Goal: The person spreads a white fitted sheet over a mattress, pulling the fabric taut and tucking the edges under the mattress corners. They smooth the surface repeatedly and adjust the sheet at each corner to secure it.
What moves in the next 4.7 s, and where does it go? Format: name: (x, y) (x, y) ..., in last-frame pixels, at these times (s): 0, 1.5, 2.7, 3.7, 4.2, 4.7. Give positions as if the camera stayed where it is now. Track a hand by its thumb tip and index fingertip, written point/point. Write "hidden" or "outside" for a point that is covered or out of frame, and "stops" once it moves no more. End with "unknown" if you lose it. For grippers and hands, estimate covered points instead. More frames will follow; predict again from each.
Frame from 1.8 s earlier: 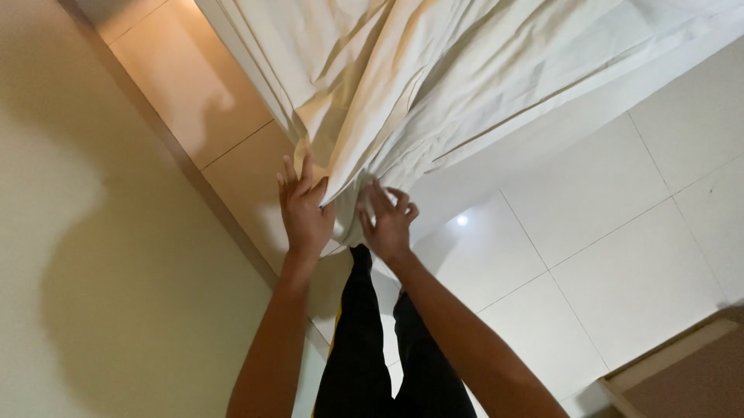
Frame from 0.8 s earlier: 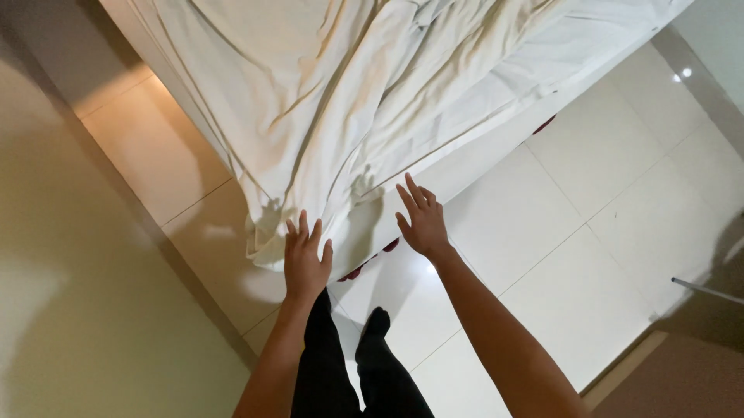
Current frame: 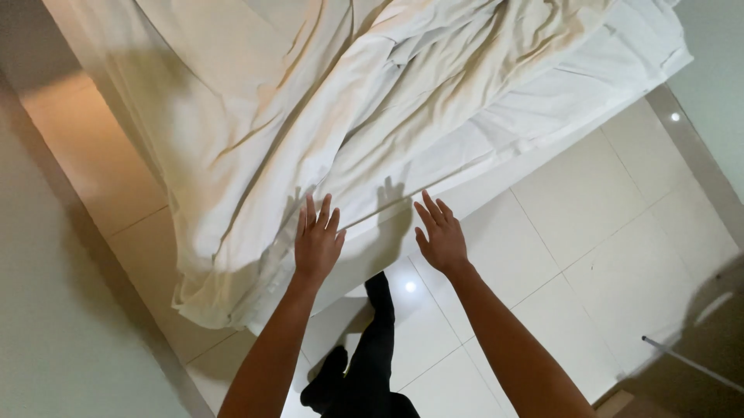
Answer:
cream quilted duvet: (465, 81) (441, 45) (506, 22) outside outside outside
left hand: (343, 232)/(336, 210) (381, 152)/(370, 129) (515, 69)/(521, 42) (506, 71)/(506, 33) (514, 66)/(515, 46) (518, 55)/(512, 37)
right hand: (417, 230)/(416, 202) (422, 119)/(402, 100) (543, 44)/(546, 15) (527, 34)/(530, 7) (536, 35)/(530, 17) (540, 49)/(535, 35)

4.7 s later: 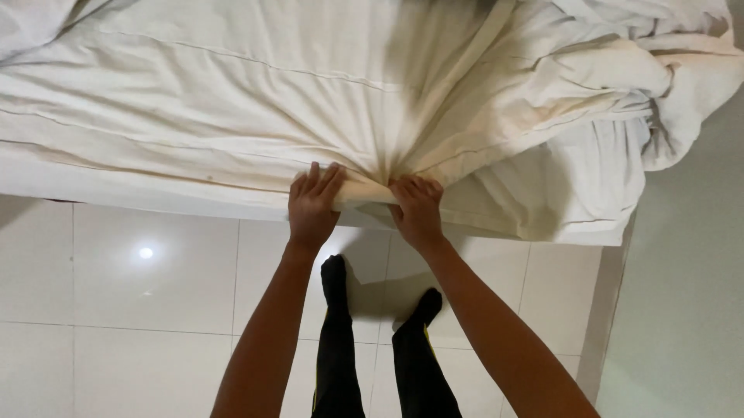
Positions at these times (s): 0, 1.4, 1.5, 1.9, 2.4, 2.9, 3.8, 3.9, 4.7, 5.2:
cream quilted duvet: (349, 99) (371, 93) (376, 95) (394, 95) (427, 103) (449, 91) (449, 124) (445, 134) (490, 128) (446, 132)
left hand: (346, 195)/(346, 171) (405, 210)/(409, 167) (416, 210)/(425, 166) (440, 203)/(451, 155) (442, 204)/(458, 156) (443, 203)/(460, 158) (482, 258)/(480, 217) (490, 258)/(502, 216) (525, 239)/(549, 199) (490, 231)/(492, 197)
right hand: (390, 205)/(391, 186) (449, 210)/(443, 178) (456, 204)/(464, 160) (478, 205)/(503, 147) (497, 186)/(511, 131) (508, 183)/(504, 141) (494, 262)/(491, 225) (504, 259)/(511, 213) (555, 185)/(612, 136) (606, 227)/(599, 194)

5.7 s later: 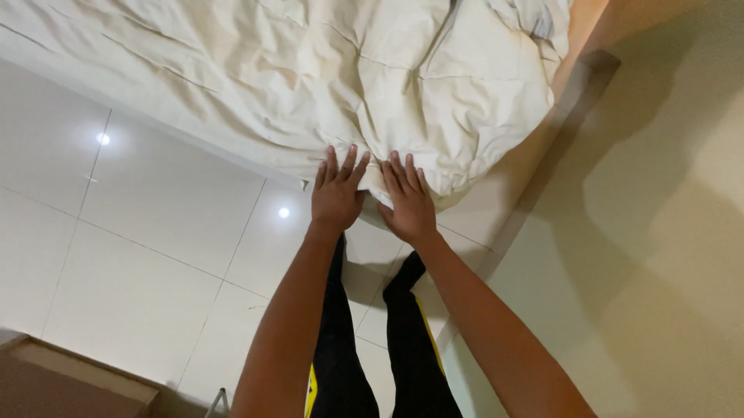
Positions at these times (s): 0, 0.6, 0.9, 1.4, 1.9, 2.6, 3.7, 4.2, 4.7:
cream quilted duvet: (337, 81) (349, 97) (347, 108) (283, 86) outside outside outside outside outside
left hand: (361, 191)/(366, 153) (357, 200)/(362, 156) (353, 195)/(356, 155) (334, 185)/(335, 144) (360, 167)/(356, 134) outside outside (357, 82)/(370, 36) (398, 63)/(461, 38)
right hand: (377, 203)/(384, 161) (359, 198)/(378, 162) (365, 198)/(375, 161) (351, 199)/(358, 159) (396, 142)/(414, 84) outside outside (510, 125)/(528, 63) (495, 112)/(510, 61)

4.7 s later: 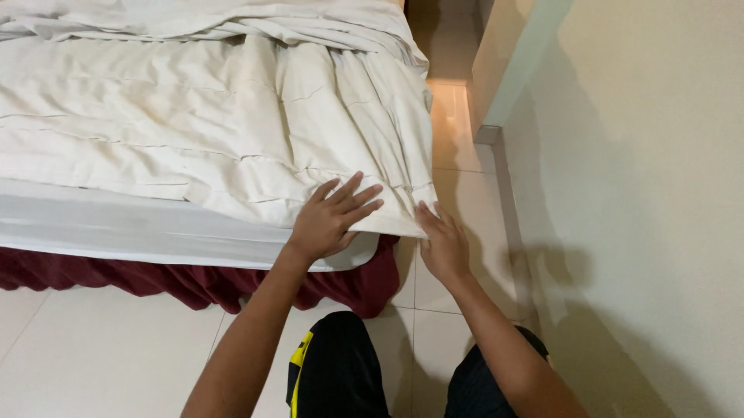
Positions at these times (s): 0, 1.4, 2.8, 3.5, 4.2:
white bed sheet: (221, 17) (221, 17) outside outside outside
cream quilted duvet: (232, 128) (220, 141) stops
left hand: (353, 230)/(380, 201) (374, 156)/(369, 120) (400, 149)/(373, 143) (391, 181)/(394, 172) (344, 161)/(350, 147)
right hand: (427, 237)/(416, 207) (415, 195)/(413, 161) (438, 134)/(441, 105) (430, 164)/(423, 136) (380, 174)/(382, 150)

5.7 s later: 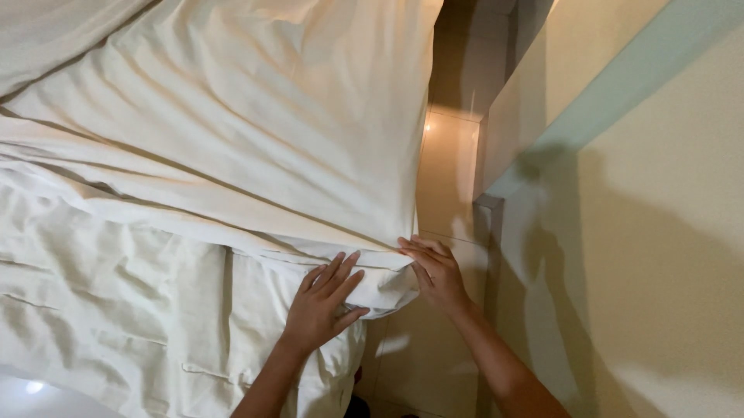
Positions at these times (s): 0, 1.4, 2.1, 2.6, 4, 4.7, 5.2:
white bed sheet: (238, 134) (237, 92) (231, 100) (227, 97) (236, 125) (241, 142) (246, 159)
left hand: (364, 308)/(360, 271) (376, 286)/(381, 252) (364, 248)/(367, 219) (353, 266)/(357, 259) (243, 275)/(234, 253) (184, 266)/(194, 241) (220, 315)/(225, 288)
right hand: (408, 260)/(400, 247) (445, 259)/(442, 220) (450, 258)/(450, 217) (374, 268)/(364, 212) (385, 247)/(369, 210) (389, 248)/(371, 211) (376, 247)/(370, 215)

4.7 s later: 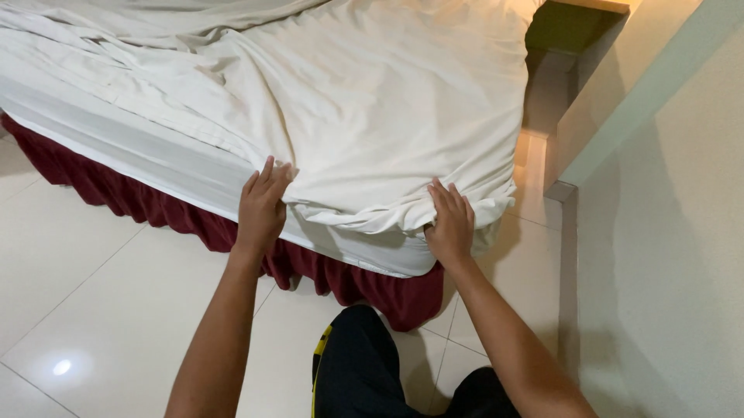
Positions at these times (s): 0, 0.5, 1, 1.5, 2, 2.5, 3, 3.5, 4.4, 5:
white bed sheet: (349, 104) (349, 117) (323, 123) (325, 121) (348, 123) (364, 121) (368, 124) (373, 122) (408, 112) (382, 110)
left hand: (278, 192)/(293, 172) (295, 238)/(306, 215) (425, 222)/(429, 189) (421, 213)/(427, 188) (419, 213)/(435, 190) (416, 203)/(435, 179) (458, 209)/(482, 184) (459, 220)/(480, 195) (504, 247)/(525, 186) (467, 188)/(490, 179)
right hand: (439, 223)/(432, 186) (429, 218)/(431, 187) (436, 219)/(427, 187) (428, 212)/(430, 185) (427, 210)/(433, 182) (474, 197)/(476, 166) (509, 211)/(512, 186) (486, 209)/(524, 182) (502, 200)/(515, 178) (488, 216)/(527, 181)

